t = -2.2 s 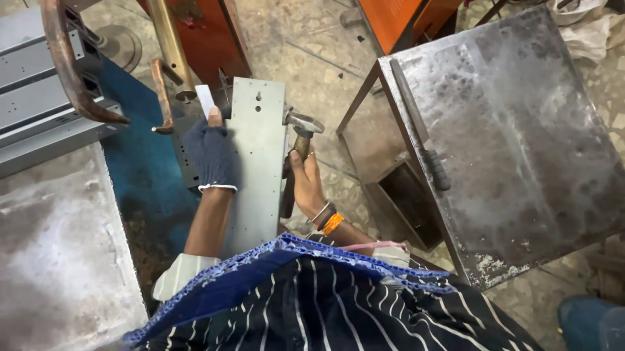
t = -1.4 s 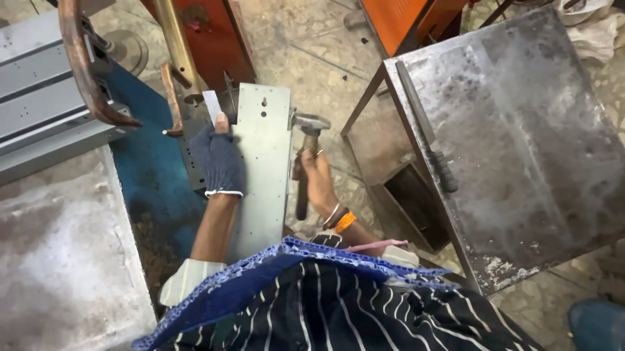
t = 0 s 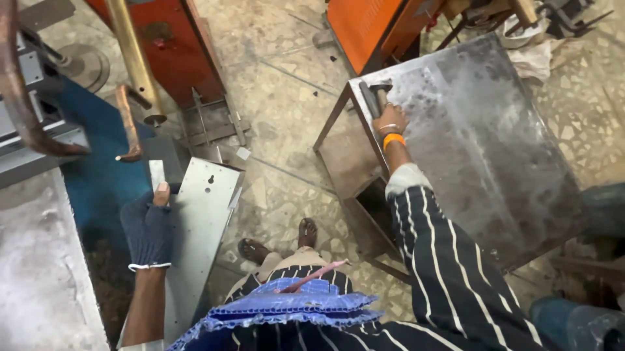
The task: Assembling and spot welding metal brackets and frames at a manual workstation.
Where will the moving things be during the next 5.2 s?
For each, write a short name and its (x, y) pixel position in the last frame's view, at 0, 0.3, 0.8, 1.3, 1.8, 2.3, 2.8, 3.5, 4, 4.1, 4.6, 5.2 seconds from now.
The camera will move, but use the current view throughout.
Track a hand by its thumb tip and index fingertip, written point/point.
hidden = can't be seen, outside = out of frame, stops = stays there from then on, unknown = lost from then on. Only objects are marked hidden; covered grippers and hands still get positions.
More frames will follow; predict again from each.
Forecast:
hammer: (383, 105) (407, 135) stops
grey sheet-metal frame: (198, 244) (171, 249) (99, 260) (82, 244) (70, 243) (68, 239) (31, 244) (47, 235) (66, 273) (77, 281) (184, 296) (303, 225)
small flat metal strip: (158, 176) (125, 186) (38, 167) (48, 154) (56, 144) (63, 149) (64, 138) (75, 142) (28, 172) (33, 189) (204, 202) (355, 158)
left hand: (164, 186)/(166, 207) (129, 195)/(138, 219) (47, 178)/(63, 206) (53, 159)/(60, 178) (59, 155)/(60, 177) (60, 153)/(68, 165) (58, 147)/(63, 154) (67, 151)/(74, 155) (25, 185)/(53, 203) (32, 203)/(58, 222) (201, 215)/(202, 224) (350, 166)/(340, 177)
right hand: (376, 123)/(383, 111) (270, 177)/(265, 161) (140, 238)/(151, 155) (142, 208)/(155, 141) (151, 184)/(155, 148) (152, 188)/(155, 148) (152, 216)/(148, 165) (164, 217)/(154, 175) (174, 216)/(161, 181) (184, 220)/(170, 188) (270, 241)/(269, 212) (351, 248)/(365, 246)

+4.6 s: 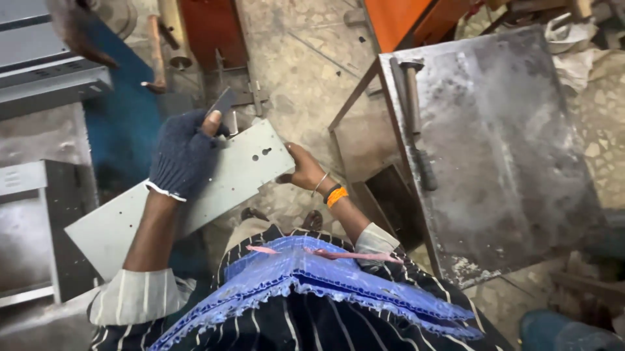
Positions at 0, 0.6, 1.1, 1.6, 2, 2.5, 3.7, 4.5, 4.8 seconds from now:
grey sheet-metal frame: (193, 200) (309, 147) (455, 212) (606, 203) outside outside outside outside outside
small flat metal strip: (221, 105) (367, 82) (412, 76) (427, 94) (455, 95) (461, 95) (428, 100) (394, 84) (365, 93)
left hand: (218, 112)/(216, 130) (362, 87)/(350, 104) (410, 83)/(407, 90) (424, 95)/(424, 97) (450, 95)/(449, 106) (457, 96)/(456, 107) (426, 100)/(427, 105) (392, 91)/(396, 92) (375, 97)/(368, 105)
right hand: (275, 179)/(275, 153) (351, 195)/(365, 196) (427, 232)/(452, 245) (572, 171)/(621, 169) (590, 103)/outside (600, 101)/outside (622, 92)/outside (548, 48)/(564, 36) (442, 65)/(448, 71)

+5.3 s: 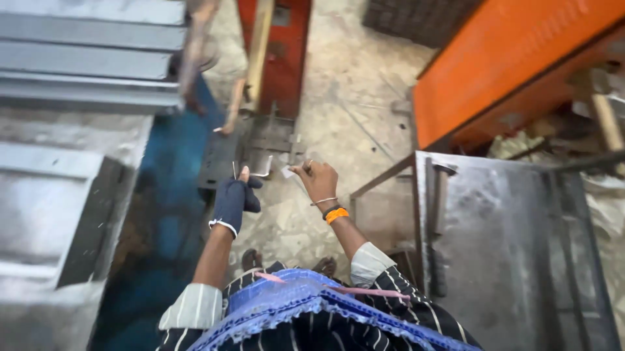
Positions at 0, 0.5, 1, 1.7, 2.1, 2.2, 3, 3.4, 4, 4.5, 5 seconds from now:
grey sheet-metal frame: (49, 214) (49, 214) outside outside outside (2, 236) (159, 244) (256, 242) (306, 251) (254, 256) (183, 217)
small flat metal strip: (234, 171) (124, 197) (129, 205) (136, 214) (187, 200) (201, 201) (240, 196) (270, 192) (257, 217) (191, 250) (156, 223)
left hand: (243, 168)/(258, 187) (124, 204)/(117, 208) (100, 215)/(95, 224) (134, 219)/(127, 224) (183, 208)/(176, 213) (197, 213)/(192, 215) (302, 199)/(301, 204) (277, 197)/(279, 212) (269, 216)/(283, 234) (205, 247)/(219, 250) (167, 219)/(182, 221)
right hand: (290, 168)/(305, 174) (236, 189)/(229, 181) (218, 209)/(218, 202) (236, 217)/(236, 210) (238, 219)/(236, 213) (236, 218)/(234, 210) (315, 190)/(290, 189) (301, 201)/(292, 190) (314, 223)/(308, 208) (279, 212)/(269, 198) (252, 170)/(242, 157)

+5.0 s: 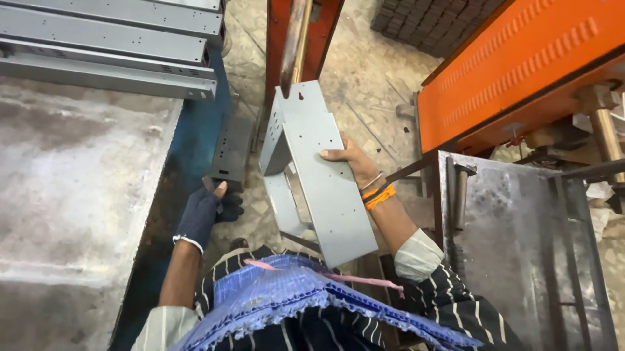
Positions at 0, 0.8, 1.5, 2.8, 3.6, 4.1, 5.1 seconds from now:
grey sheet-metal frame: (314, 180) (297, 169) (297, 165) (300, 162) (294, 166) stops
small flat metal strip: (210, 185) (243, 150) (246, 124) (252, 127) (230, 117) (242, 104) (243, 103)
left hand: (222, 184)/(232, 189) (250, 150)/(261, 151) (260, 130)/(253, 104) (273, 140)/(256, 107) (235, 132)/(224, 108) (240, 111)/(244, 101) (245, 102)/(245, 88)
right hand: (323, 154)/(312, 140) (307, 152)/(324, 129) (281, 174)/(303, 122) (280, 165)/(298, 115) (282, 172)/(300, 117) (284, 175)/(300, 118) (285, 178)/(299, 120)

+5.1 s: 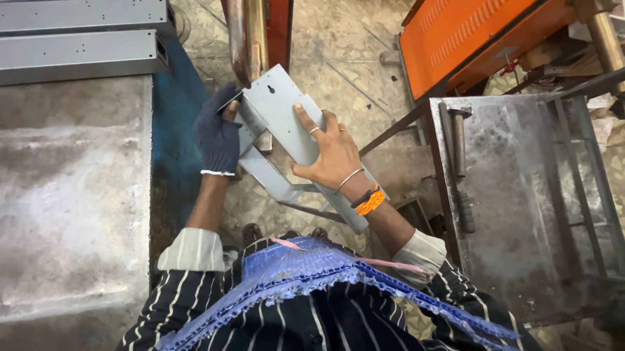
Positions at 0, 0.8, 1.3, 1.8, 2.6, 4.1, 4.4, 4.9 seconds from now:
small flat metal strip: (230, 101) (238, 94) (245, 87) (252, 82) hidden hidden hidden hidden
left hand: (233, 100)/(228, 84) (246, 86)/(244, 76) (251, 84)/(249, 65) (259, 83)/(258, 73) (276, 116)/(251, 73) (276, 107)/(252, 82) (272, 114)/(252, 81) (272, 117)/(254, 79)

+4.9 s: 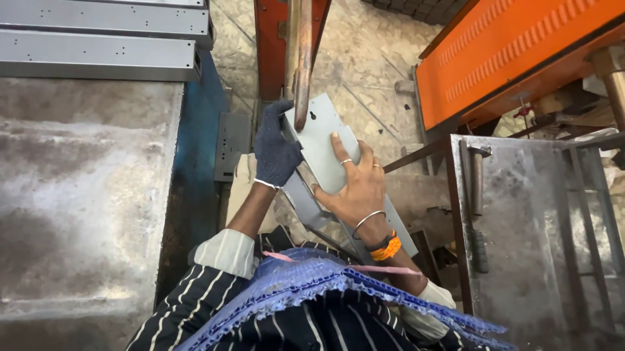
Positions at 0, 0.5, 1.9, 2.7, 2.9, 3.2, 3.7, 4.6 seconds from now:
grey sheet-metal frame: (339, 183) (341, 184) (342, 183) (334, 174) (334, 175) (335, 174) (364, 168) (368, 167)
left hand: (300, 143)/(288, 106) (301, 139)/(288, 108) (312, 135)/(288, 110) (307, 130)/(280, 94) (310, 135)/(280, 95) (306, 134)/(278, 95) (321, 149)/(291, 113) (322, 153)/(295, 130)
right hand: (315, 190)/(333, 133) (313, 181)/(330, 123) (315, 180)/(328, 124) (306, 169)/(320, 113) (305, 168)/(319, 112) (306, 166)/(320, 111) (336, 173)/(329, 122) (336, 172)/(329, 123)

